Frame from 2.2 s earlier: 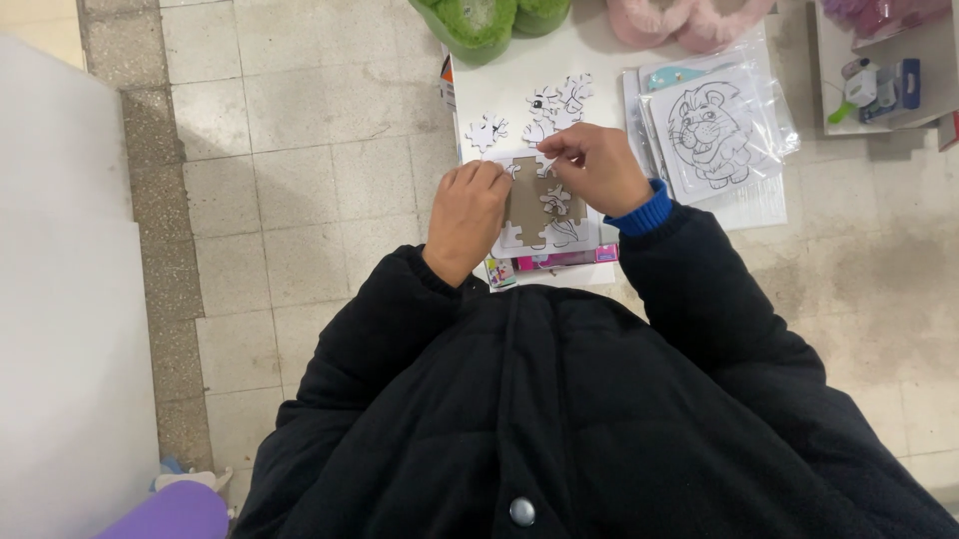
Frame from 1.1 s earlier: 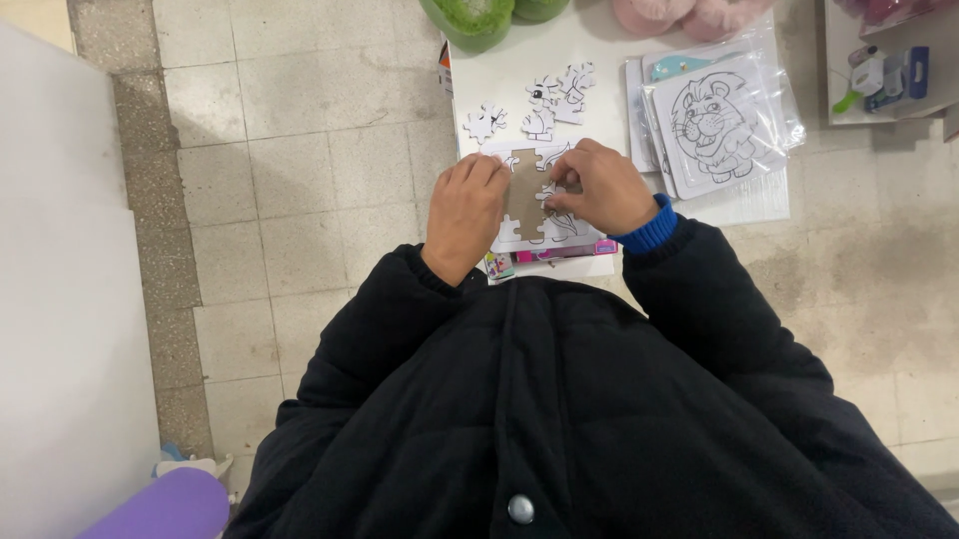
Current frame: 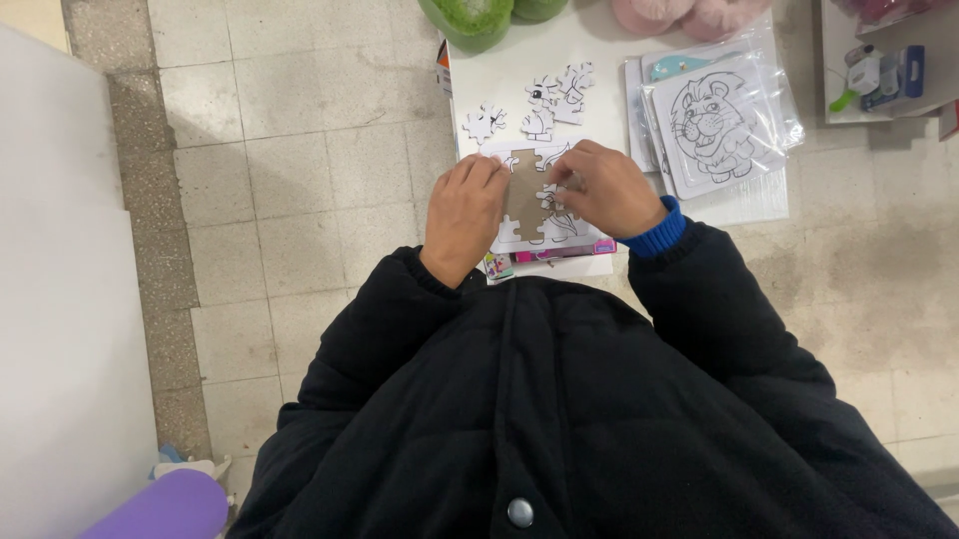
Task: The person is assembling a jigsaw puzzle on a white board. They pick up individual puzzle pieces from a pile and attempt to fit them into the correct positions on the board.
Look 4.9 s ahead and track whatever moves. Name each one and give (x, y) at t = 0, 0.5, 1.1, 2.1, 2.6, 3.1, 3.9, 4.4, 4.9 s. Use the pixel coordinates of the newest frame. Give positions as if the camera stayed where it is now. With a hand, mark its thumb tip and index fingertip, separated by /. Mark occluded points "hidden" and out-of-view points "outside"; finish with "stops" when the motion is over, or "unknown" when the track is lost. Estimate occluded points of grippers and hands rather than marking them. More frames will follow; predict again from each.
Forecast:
white puzzle piece with dense line drawing: (551, 196) (555, 194) (560, 188) (559, 192) (557, 190) (564, 189) (522, 111) stops
right hand: (557, 201)/(558, 183) (566, 207)/(548, 178) (564, 209)/(548, 173) (565, 211)/(548, 182) (567, 208)/(547, 187) (565, 205)/(543, 176) (579, 109)/(573, 84) (561, 128)/(564, 100) (567, 118)/(565, 98)

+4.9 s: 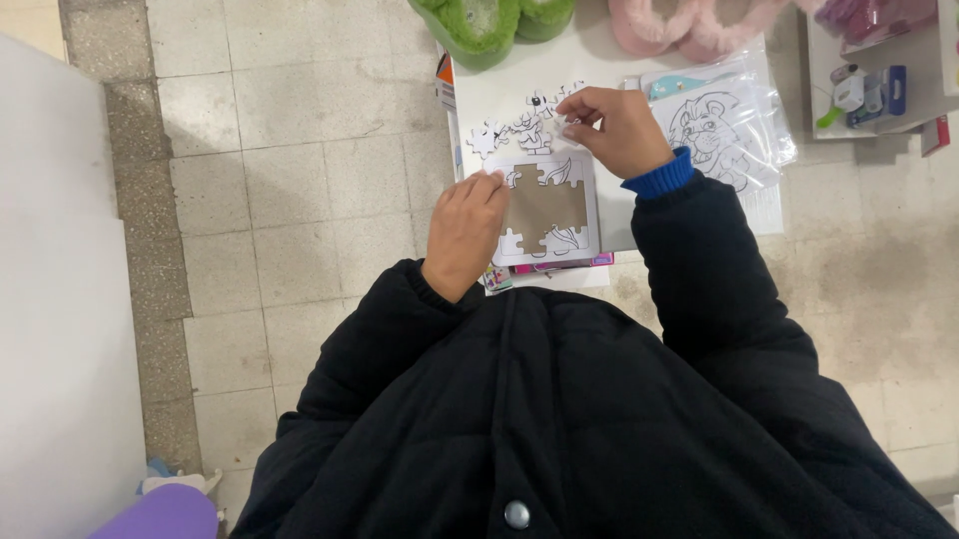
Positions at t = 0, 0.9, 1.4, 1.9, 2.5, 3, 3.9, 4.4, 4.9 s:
mostly blank white puzzle piece: (563, 127) (525, 227) (528, 231) (530, 237) (528, 238) (569, 201) (572, 133) (554, 129) (546, 135)
left hand: (496, 206)/(503, 183) (509, 252)/(502, 235) (507, 252)/(501, 238) (509, 253)/(511, 244) (509, 252)/(511, 240) (511, 250)/(513, 233) (507, 243)/(508, 239) (514, 246)/(511, 245) (512, 248)/(512, 247)
right hand: (566, 131)/(564, 112) (536, 227)/(517, 206) (536, 236)/(517, 211) (564, 210)/(555, 193) (536, 253)/(542, 227) (578, 201)/(581, 186) (576, 147)/(573, 130) (571, 131)/(595, 117) (580, 130)/(589, 119)

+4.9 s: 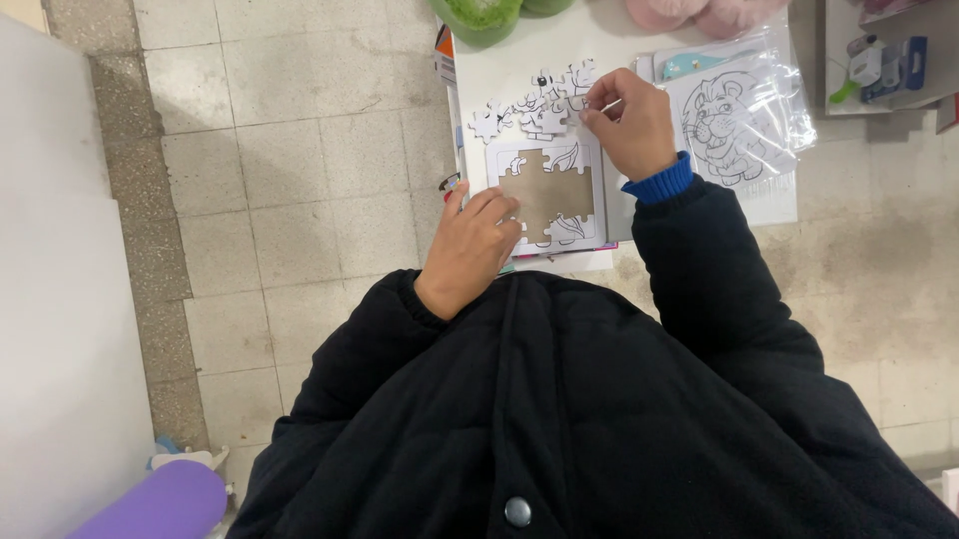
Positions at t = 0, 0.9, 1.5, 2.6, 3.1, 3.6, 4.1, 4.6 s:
mostly blank white puzzle piece: (551, 118) (551, 118) (551, 118) (551, 118) (553, 125) (555, 125) (536, 221) (535, 226)
white puzzle piece with black outlines: (580, 105) (530, 224) (530, 227) (589, 120) (564, 102) stops
right hand: (586, 113)/(595, 101) (544, 219)/(540, 207) (545, 222)/(541, 211) (597, 123)/(597, 112) (549, 147)/(566, 121) (551, 139)/(568, 113) (546, 219)/(542, 206) (540, 222)/(534, 210)

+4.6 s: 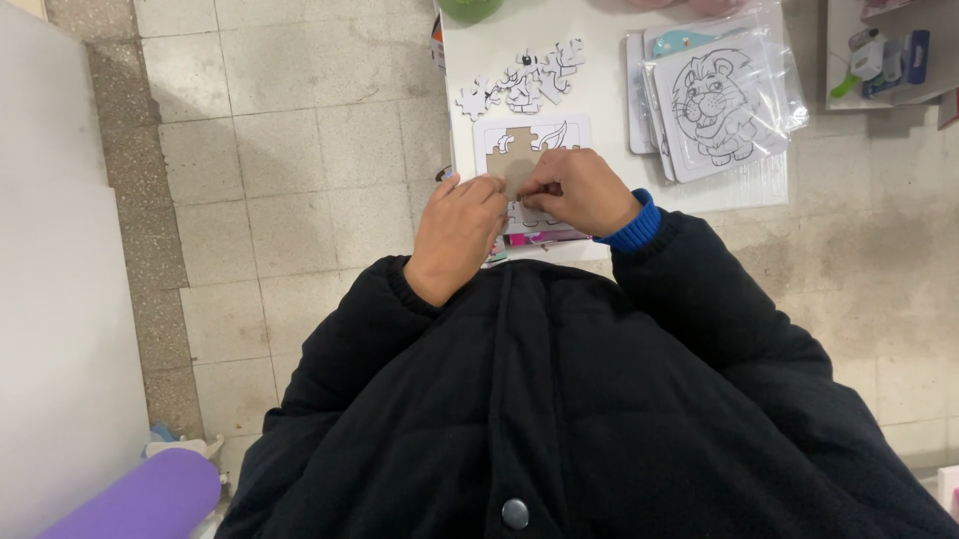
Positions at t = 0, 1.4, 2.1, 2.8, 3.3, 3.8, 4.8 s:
white puzzle piece with dense line drawing: (514, 85) (514, 85) (528, 87) (558, 100) (556, 106) (558, 90) (569, 88)
mostly blank white puzzle piece: (524, 210) (545, 139) hidden hidden hidden hidden (537, 153)
white puzzle piece with black nose and whiskers: (477, 99) (477, 99) (477, 99) (500, 102) (496, 97) (503, 107) (502, 99)
left hand: (501, 219)/(501, 205) (507, 217)/(503, 203) (499, 148)/(502, 134) (491, 128)/(497, 102) (486, 111)/(484, 92) (494, 113)/(495, 87) (510, 184)/(514, 169)
right hand: (531, 207)/(525, 194) (553, 150)/(555, 135) (534, 122)/(534, 82) (542, 131)/(552, 98) (540, 138)/(547, 101) (548, 123)/(552, 83) (544, 155)/(540, 142)

